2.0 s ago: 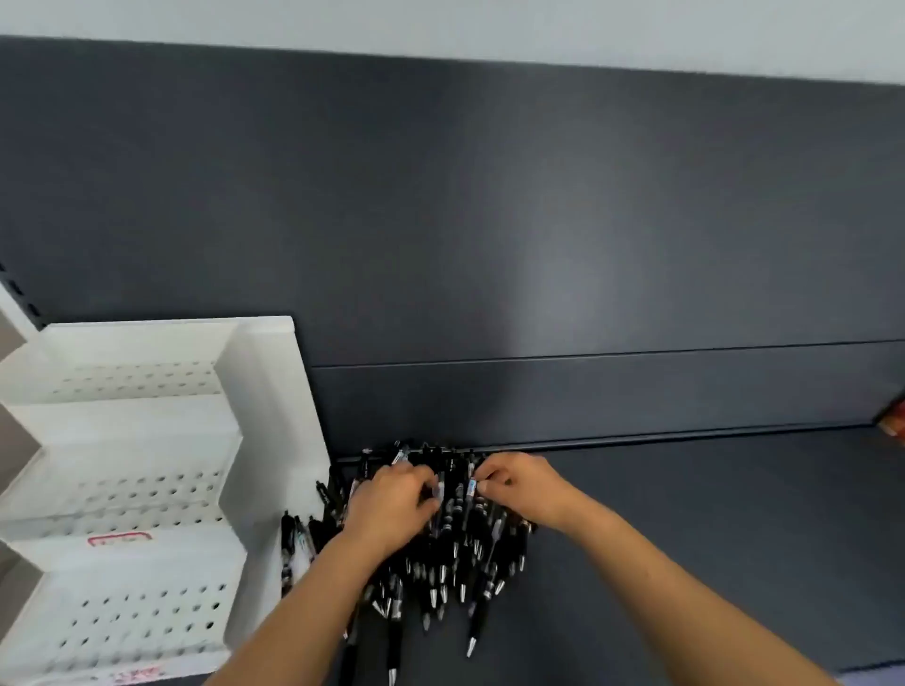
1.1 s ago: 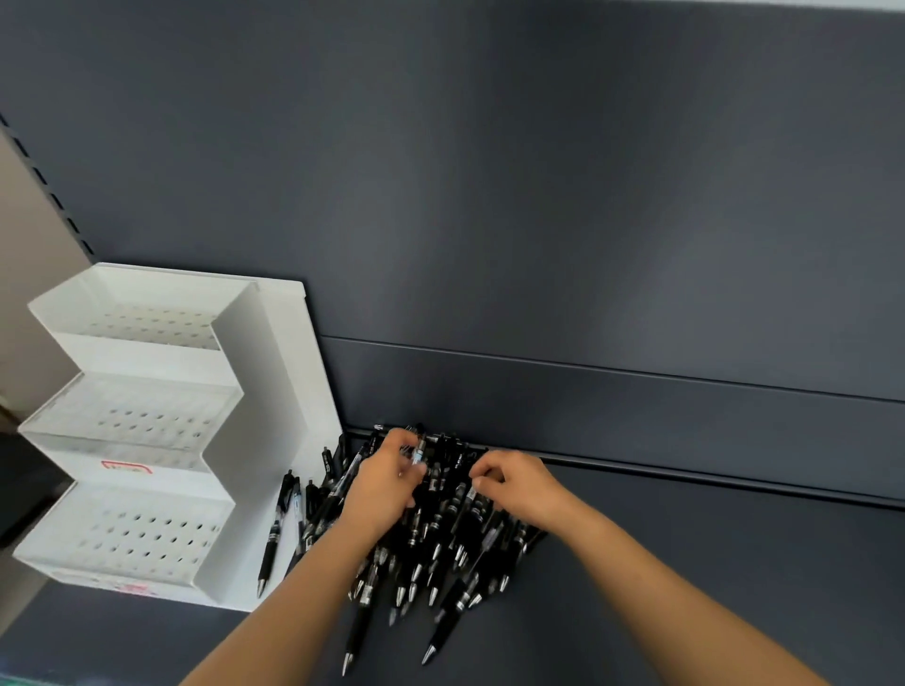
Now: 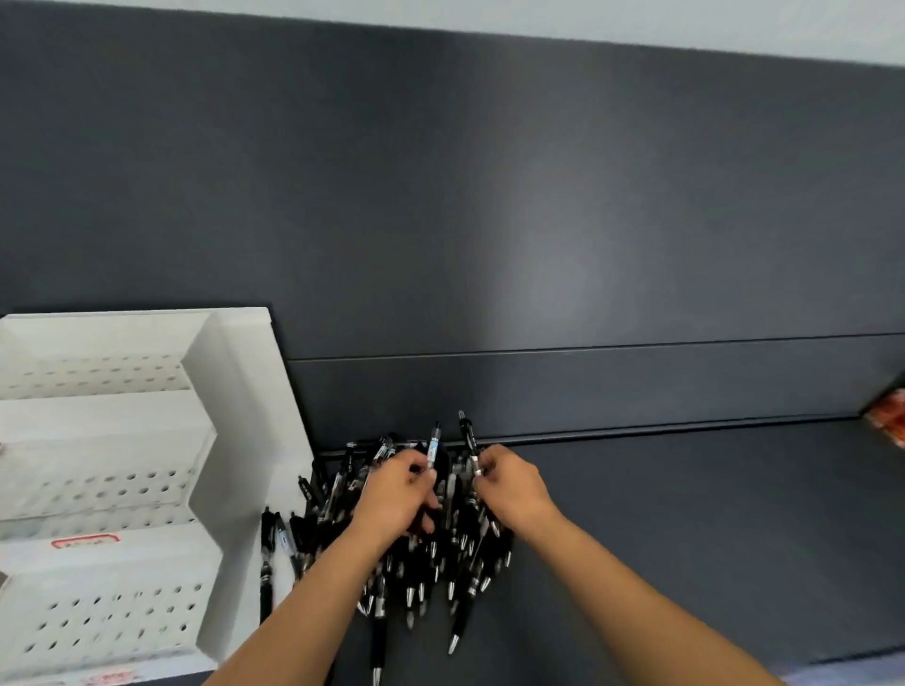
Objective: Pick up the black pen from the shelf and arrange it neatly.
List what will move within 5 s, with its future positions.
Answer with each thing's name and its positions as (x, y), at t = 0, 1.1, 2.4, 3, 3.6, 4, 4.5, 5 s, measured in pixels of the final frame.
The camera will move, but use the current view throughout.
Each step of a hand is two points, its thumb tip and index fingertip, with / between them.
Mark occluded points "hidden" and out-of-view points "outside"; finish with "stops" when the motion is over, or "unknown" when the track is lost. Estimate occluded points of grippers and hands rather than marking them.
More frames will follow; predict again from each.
clear pen with black grip: (428, 467) (679, 485) (835, 454) stops
black pen: (472, 455) (707, 493) (718, 490) (684, 481) (607, 479) stops
left hand: (431, 471)/(435, 470) (677, 474)/(674, 472) (721, 477)/(717, 467) (687, 471)/(680, 457) (605, 473)/(605, 465) (627, 465)/(608, 454) (502, 475)/(491, 471) (457, 488)/(457, 486)
right hand: (477, 477)/(475, 468) (706, 488)/(705, 479) (850, 464)/(838, 458) (785, 448)/(772, 429) (717, 456)/(700, 435) (690, 453)/(671, 432) (563, 470)/(552, 458) (521, 508)/(528, 506)

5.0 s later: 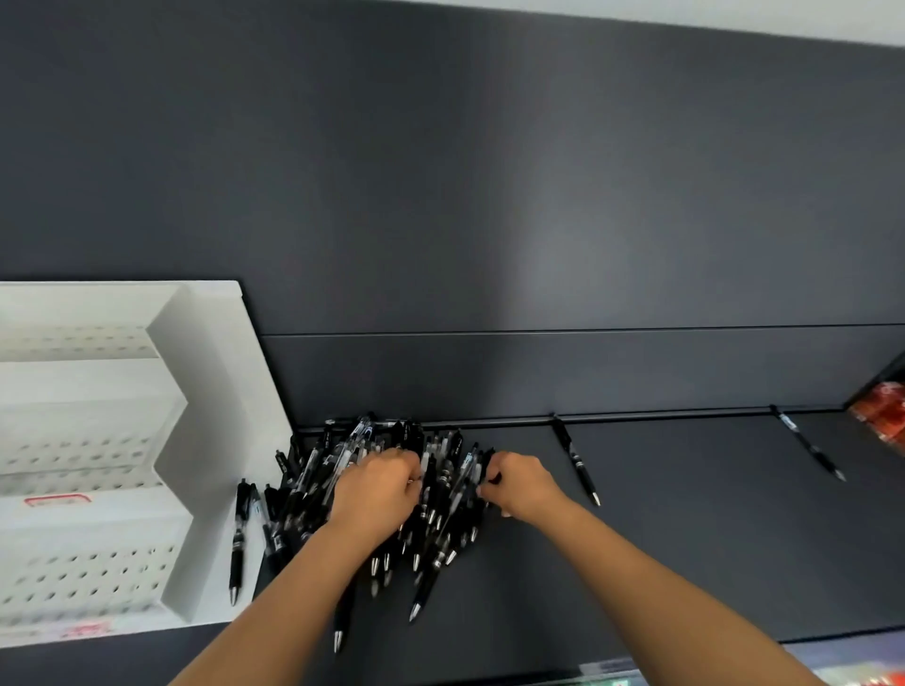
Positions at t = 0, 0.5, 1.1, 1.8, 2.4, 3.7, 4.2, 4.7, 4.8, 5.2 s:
clear pen with black grip: hidden hidden (482, 452) (550, 451) (627, 439) (786, 439) (783, 437) (805, 445) stops
black pen: hidden hidden (492, 450) (558, 453) (582, 468) (568, 458) stops
left hand: (419, 466)/(420, 465) (438, 477)/(436, 473) (474, 444)/(477, 444) (569, 448)/(569, 468) (597, 445)/(574, 418) (714, 424)/(703, 422) (737, 431)/(725, 432) (737, 427)/(724, 426) (721, 425)/(707, 425) (608, 437)/(593, 435)
right hand: (483, 487)/(490, 486) (459, 508)/(474, 477) (487, 472)/(470, 452) (564, 478)/(550, 467) (639, 452)/(635, 451) (809, 446)/(807, 444) (807, 446)/(810, 434) (783, 421)/(781, 409) (760, 415)/(753, 402) (642, 416)/(626, 400)

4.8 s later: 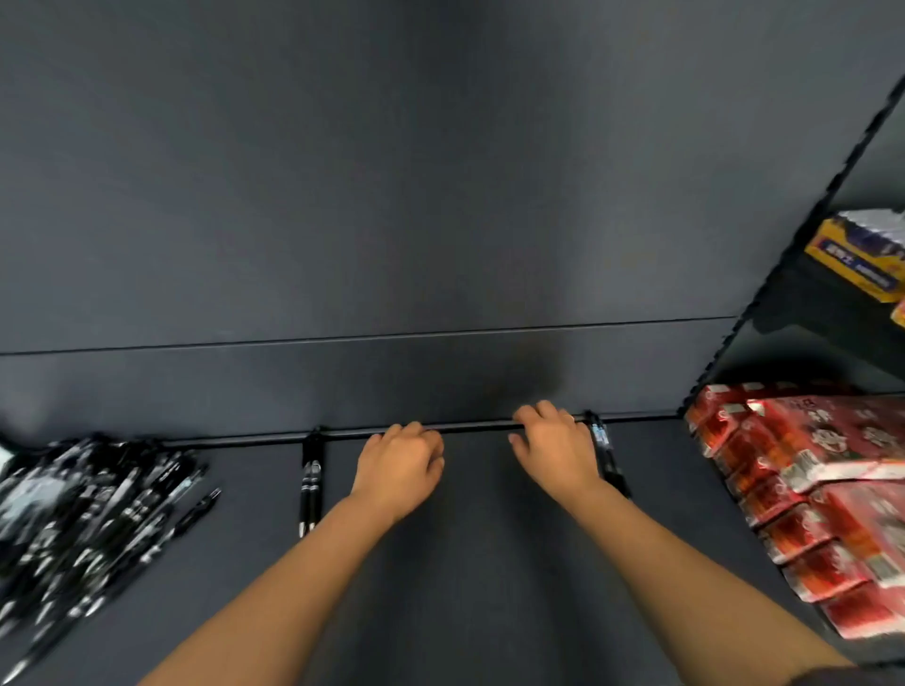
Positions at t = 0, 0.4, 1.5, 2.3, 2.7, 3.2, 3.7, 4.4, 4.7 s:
black pen: hidden hidden (120, 533) (209, 530) (275, 499) (319, 496) (315, 492) stops
black pen: hidden hidden hidden (129, 555) (197, 537) (273, 502) (280, 499) (281, 491) (281, 488)
left hand: (442, 447)/(440, 445) (267, 472)/(267, 467) outside (123, 566)/(139, 542) (191, 534)/(193, 529) (273, 495)/(283, 476) (275, 497)/(294, 466) (133, 506)/(148, 502) (45, 524)/(66, 521)
right hand: (514, 430)/(519, 413) (327, 442)/(328, 421) (102, 519)/(117, 514) (194, 537)/(222, 505) (276, 497)/(281, 488) (329, 488)/(326, 472) (322, 493)/(327, 482) (201, 495)/(206, 481) (164, 509)/(172, 483)

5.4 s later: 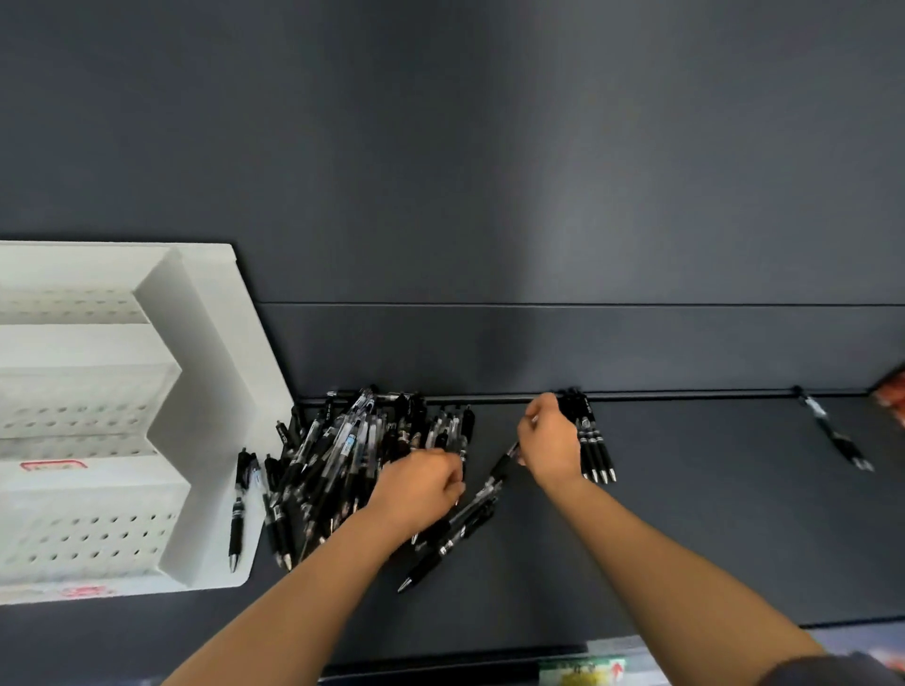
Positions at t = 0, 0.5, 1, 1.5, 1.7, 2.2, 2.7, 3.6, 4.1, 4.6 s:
clear pen with black grip: (512, 450) (528, 469) (619, 458) (722, 439) (736, 434) (807, 422) (816, 420) (828, 434) stops
black pen: (447, 547) (465, 531) (537, 482) (610, 445) (606, 444) (618, 441) stops
left hand: (464, 476)/(458, 477) (470, 522)/(462, 510) (554, 459)/(546, 431) (626, 437)/(618, 423) (632, 432)/(625, 415) (725, 418)/(712, 413) (723, 422)/(712, 418) (633, 434)/(629, 414) (618, 420)/(611, 406) (464, 438)/(460, 431)
right hand: (526, 422)/(525, 418) (546, 439)/(540, 433) (618, 428)/(619, 409) (715, 429)/(698, 411) (728, 425)/(714, 395) (808, 417)/(795, 403) (819, 424)/(817, 407) (732, 419)/(717, 399) (673, 414)/(657, 393) (514, 421)/(508, 415)

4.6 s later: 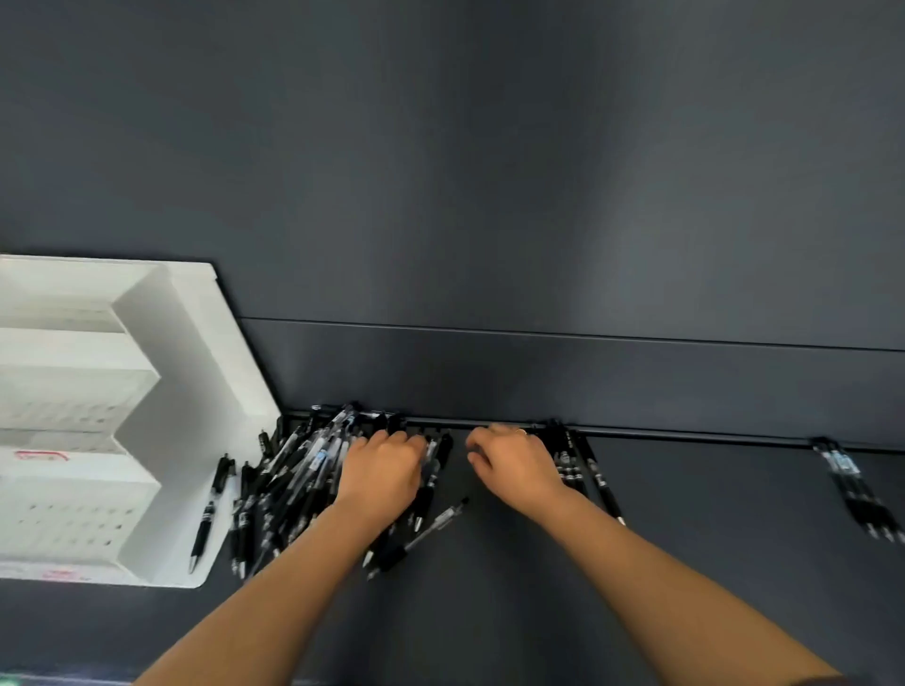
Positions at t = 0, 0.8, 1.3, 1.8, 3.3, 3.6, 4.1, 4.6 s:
pair of clear pens with black grips: hidden (415, 476) (411, 471) (413, 468) (650, 480) (695, 475) (786, 485) (817, 487)
black pen: hidden hidden hidden (334, 499) (525, 473) (546, 477) (537, 477) (537, 477)
left hand: (414, 463)/(414, 456) (359, 470)/(364, 463) (356, 473)/(362, 468) (351, 476)/(357, 469) (538, 476)/(532, 449) (571, 467)/(569, 439) (699, 492)/(692, 469) (688, 487)/(681, 466)
right hand: (471, 449)/(468, 442) (410, 468)/(427, 476) (407, 466)/(418, 472) (404, 446)/(411, 460) (640, 459)/(644, 475) (685, 456)/(689, 468) (781, 475)/(792, 460) (819, 498)/(806, 462)

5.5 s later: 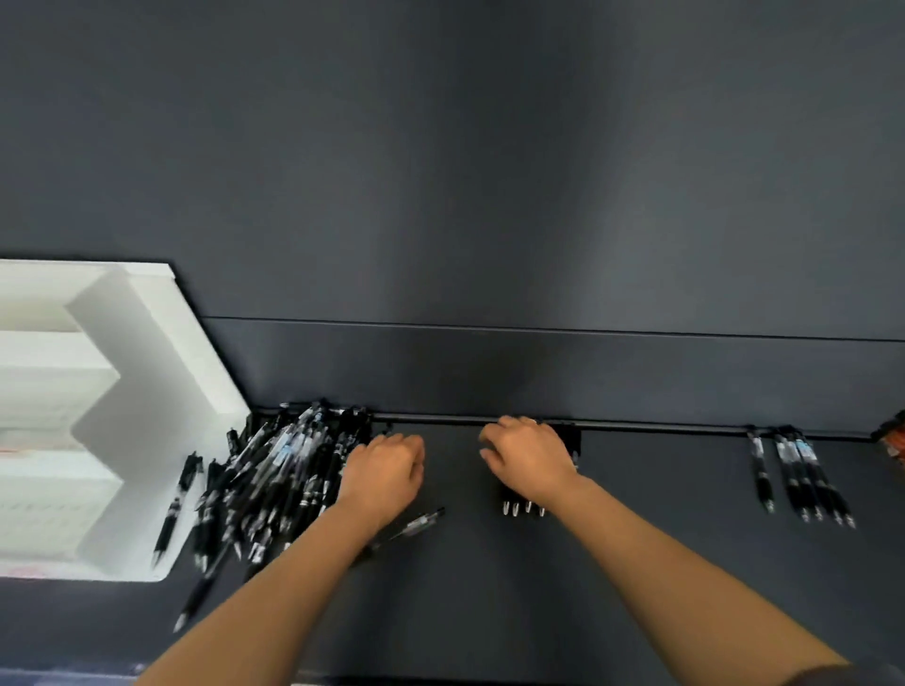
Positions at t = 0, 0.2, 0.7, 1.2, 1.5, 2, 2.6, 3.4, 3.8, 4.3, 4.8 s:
clear pen with black grip: (399, 535) (399, 535) (380, 518) (384, 504) (409, 481) (424, 461) (513, 453) (615, 471) (636, 475) (727, 473) (725, 477)
black pen: (361, 503) (361, 503) (361, 503) (361, 503) (363, 500) (372, 500) (459, 476) (491, 485) (515, 473) hidden hidden
left hand: (417, 455)/(419, 453) (367, 464)/(371, 463) (342, 470)/(349, 467) (352, 474)/(353, 464) (366, 469)/(366, 442) (381, 480)/(374, 466) (469, 453)/(458, 451) (488, 463)/(499, 434) (529, 442)/(533, 417) (606, 440)/(605, 423) (649, 446)/(646, 430)
right hand: (481, 443)/(483, 434) (443, 468)/(443, 457) (428, 480)/(419, 478) (424, 463)/(410, 462) (451, 461)/(437, 457) (465, 433)/(461, 430) (555, 413)/(550, 422) (616, 411)/(617, 426) (624, 412)/(629, 429) (712, 412)/(725, 425) (718, 466)/(728, 449)

